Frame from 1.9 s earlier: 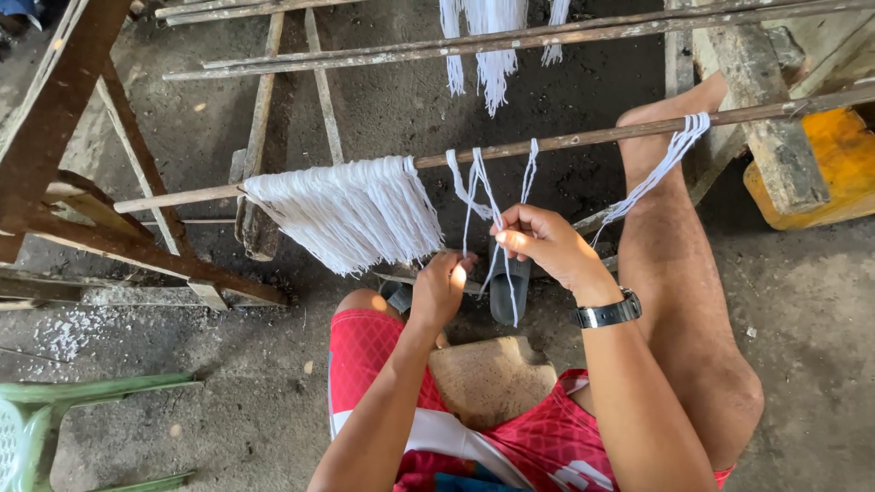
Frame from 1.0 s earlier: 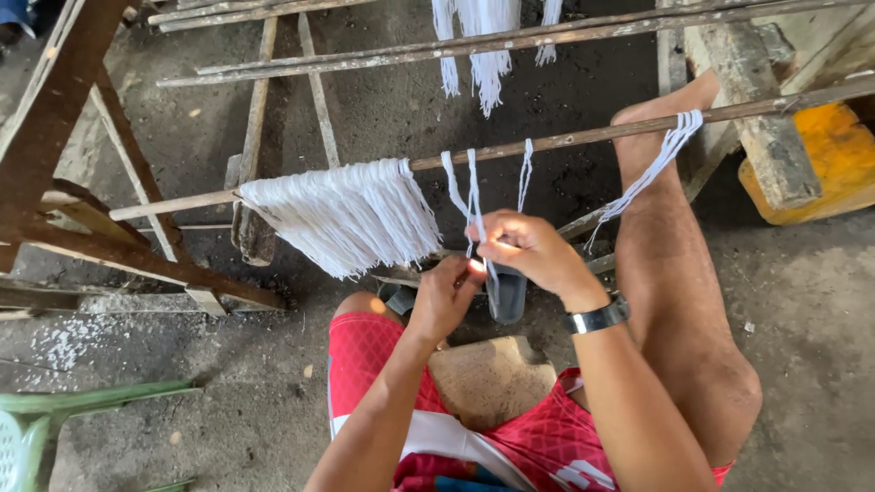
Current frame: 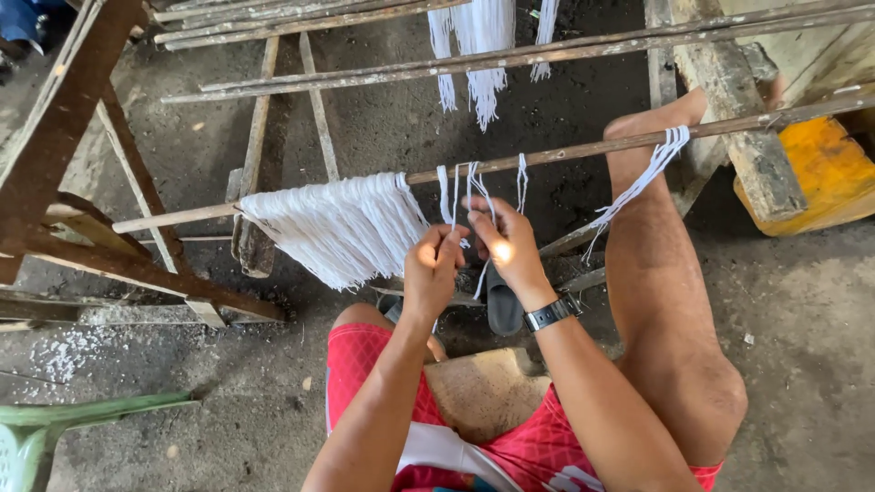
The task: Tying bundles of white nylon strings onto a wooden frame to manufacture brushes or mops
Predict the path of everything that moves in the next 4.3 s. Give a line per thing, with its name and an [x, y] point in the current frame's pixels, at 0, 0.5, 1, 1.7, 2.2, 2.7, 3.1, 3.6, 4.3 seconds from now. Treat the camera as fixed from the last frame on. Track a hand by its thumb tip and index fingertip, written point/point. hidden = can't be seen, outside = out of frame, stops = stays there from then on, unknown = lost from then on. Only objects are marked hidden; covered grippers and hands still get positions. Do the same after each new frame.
small white string bundle: [476, 198] [513, 197] [516, 195] [512, 189] [624, 157] [606, 182] stops
small white string bundle: [443, 195] [443, 195] [443, 195] [443, 195] [443, 195] [443, 195] [456, 238] [455, 241] [456, 216]
left hand: [451, 232]/[465, 237] [467, 227]/[478, 227] [471, 204]/[472, 192] [503, 194]/[492, 186] [648, 179]/[623, 171] [430, 220]/[430, 207] [449, 224]/[447, 220] [464, 238]/[452, 238] [437, 201]/[446, 207]
right hand: [472, 216]/[466, 205] [536, 195]/[515, 193] [535, 194]/[527, 195] [514, 212]/[516, 205] [503, 263]/[520, 252] [484, 213]/[484, 188] [465, 236]/[457, 218] [473, 221]/[466, 220] [483, 191]/[477, 186]

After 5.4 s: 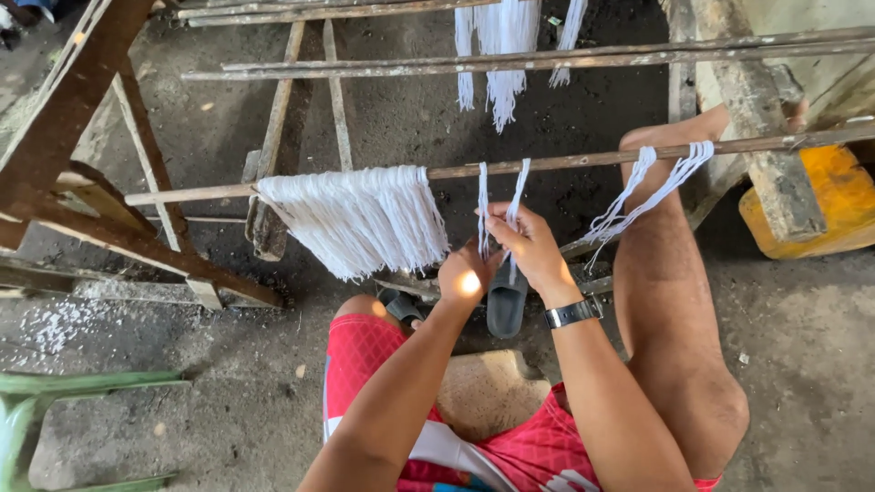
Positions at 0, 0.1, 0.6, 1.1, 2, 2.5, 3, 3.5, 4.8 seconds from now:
left hand: [503, 254]/[480, 253] [504, 286]/[483, 279] [484, 246]/[484, 239] [480, 244]/[485, 250] [489, 288]/[476, 291] [487, 259]/[495, 257] [470, 246]/[478, 244] [477, 232]/[476, 230] [482, 227]/[477, 230]
right hand: [486, 220]/[484, 211] [488, 221]/[484, 220] [483, 228]/[487, 224] [490, 225]/[488, 227] [476, 234]/[476, 231] [497, 229]/[493, 221] [501, 227]/[497, 222] [500, 230]/[502, 222] [494, 239]/[494, 238]

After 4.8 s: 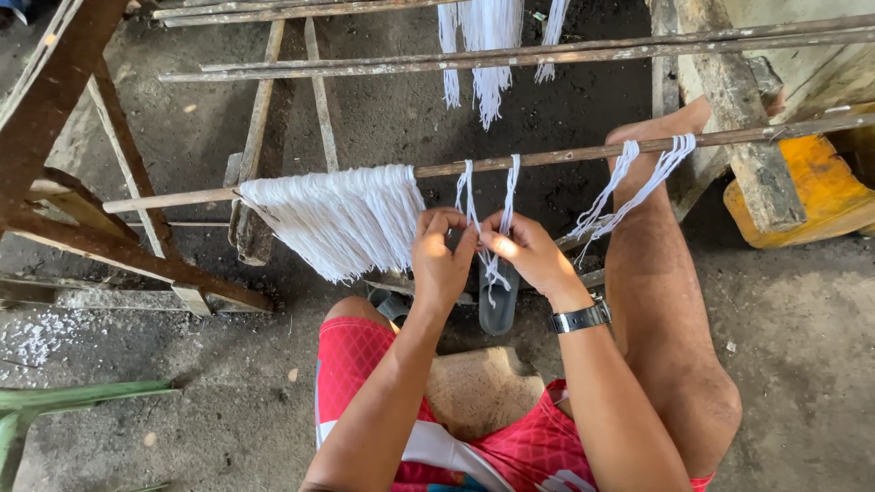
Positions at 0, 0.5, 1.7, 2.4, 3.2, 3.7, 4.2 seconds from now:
small white string bundle: [488, 223] [491, 215] [492, 222] [517, 217] [498, 215] [512, 220] [514, 211]
left hand: [470, 224]/[465, 228] [430, 218]/[432, 229] [439, 216]/[450, 218] [474, 238]/[476, 229] [468, 208]/[474, 213] [456, 217]/[461, 221] [500, 192]/[497, 194]
right hand: [482, 236]/[482, 235] [501, 223]/[498, 228] [492, 231]/[488, 227] [519, 207]/[520, 207] [491, 216]/[483, 200] [517, 210]/[516, 203] [523, 208]/[521, 208]

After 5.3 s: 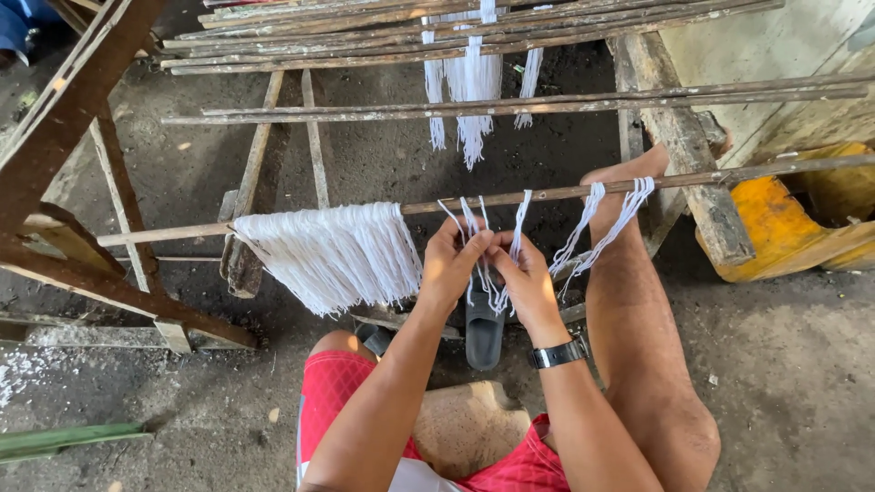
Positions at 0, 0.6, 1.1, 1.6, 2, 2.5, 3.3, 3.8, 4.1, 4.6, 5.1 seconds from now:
small white string bundle: [489, 246] [495, 238] [507, 241] [507, 240] [506, 248] [509, 243] [509, 244] [505, 248] [508, 244] [508, 228] [514, 236]
left hand: [490, 231]/[487, 227] [454, 234]/[463, 229] [453, 251]/[451, 248] [502, 257]/[500, 255] [502, 251]/[494, 236] [480, 243]/[486, 248] [496, 260]/[496, 262] [499, 265]/[498, 266] [499, 262]/[498, 264] [451, 240]/[463, 254] [485, 286]/[494, 295]
right hand: [491, 248]/[487, 247] [527, 232]/[525, 224] [512, 239]/[513, 230] [520, 235]/[523, 229] [519, 235]/[517, 236] [528, 232]/[522, 237] [522, 233]/[521, 238] [506, 250]/[503, 241] [503, 246]/[504, 246] [517, 246]/[515, 244] [528, 239]/[529, 236]

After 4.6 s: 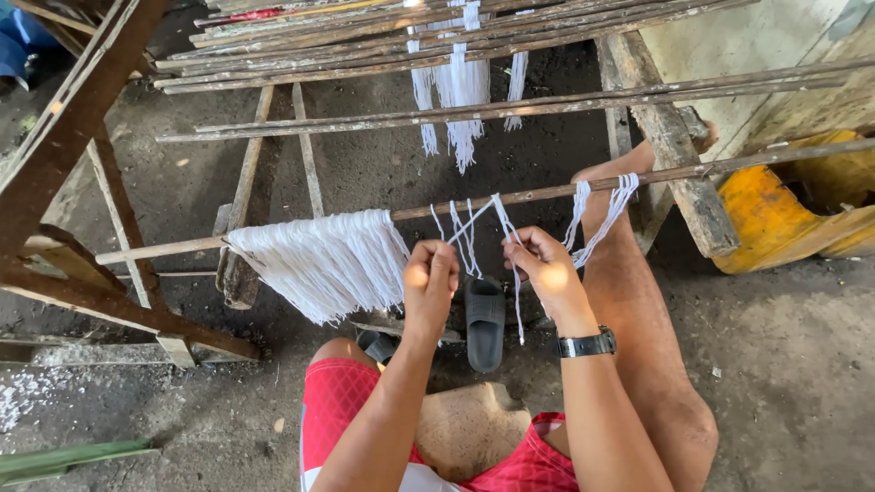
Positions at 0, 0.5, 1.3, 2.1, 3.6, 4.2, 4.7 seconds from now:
small white string bundle: [496, 230] [503, 238] [505, 243] [514, 247] [510, 226] [512, 228] [507, 221]
left hand: [440, 244]/[453, 257] [477, 288]/[487, 297] [477, 275]/[484, 281] [498, 287]/[506, 264] [472, 241]/[479, 241] [514, 255]/[513, 257] [480, 245]/[485, 251]
right hand: [507, 247]/[505, 246] [517, 239]/[518, 236] [511, 264]/[512, 254] [508, 257]/[507, 258] [551, 229]/[548, 241] [536, 238]/[529, 240] [576, 224]/[559, 222]

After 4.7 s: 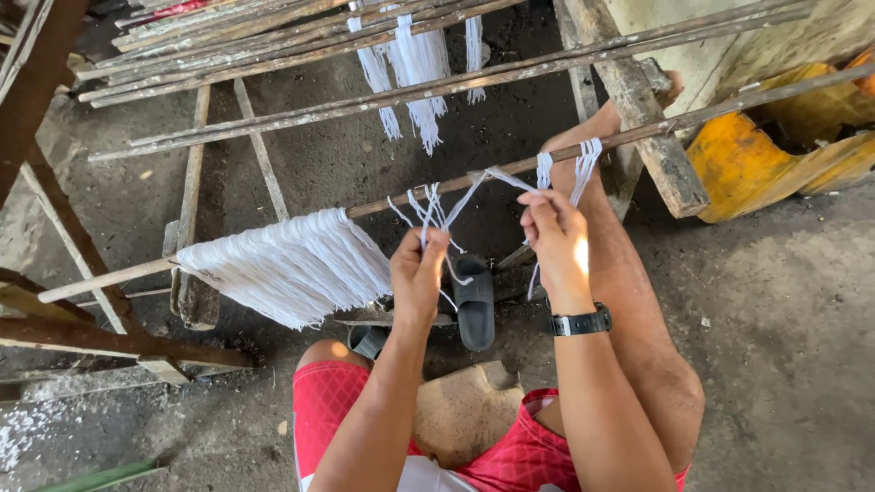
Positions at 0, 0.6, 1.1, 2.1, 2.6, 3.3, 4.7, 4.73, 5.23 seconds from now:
small white string bundle: [468, 205] [465, 223] [464, 218] [455, 211] [455, 213] [453, 227] [413, 228] stops
left hand: [444, 234]/[448, 239] [469, 245]/[475, 254] [446, 250]/[464, 259] [437, 232]/[442, 214] [468, 253]/[473, 234] [427, 268]/[438, 248] [303, 166]/[299, 145] [311, 157]/[307, 136] [395, 114]/[387, 88]
right hand: [540, 199]/[522, 199] [484, 230]/[472, 226] [473, 231]/[458, 218] [463, 236]/[461, 216] [462, 233]/[467, 222] [470, 230]/[458, 222] [562, 144]/[557, 143] stops

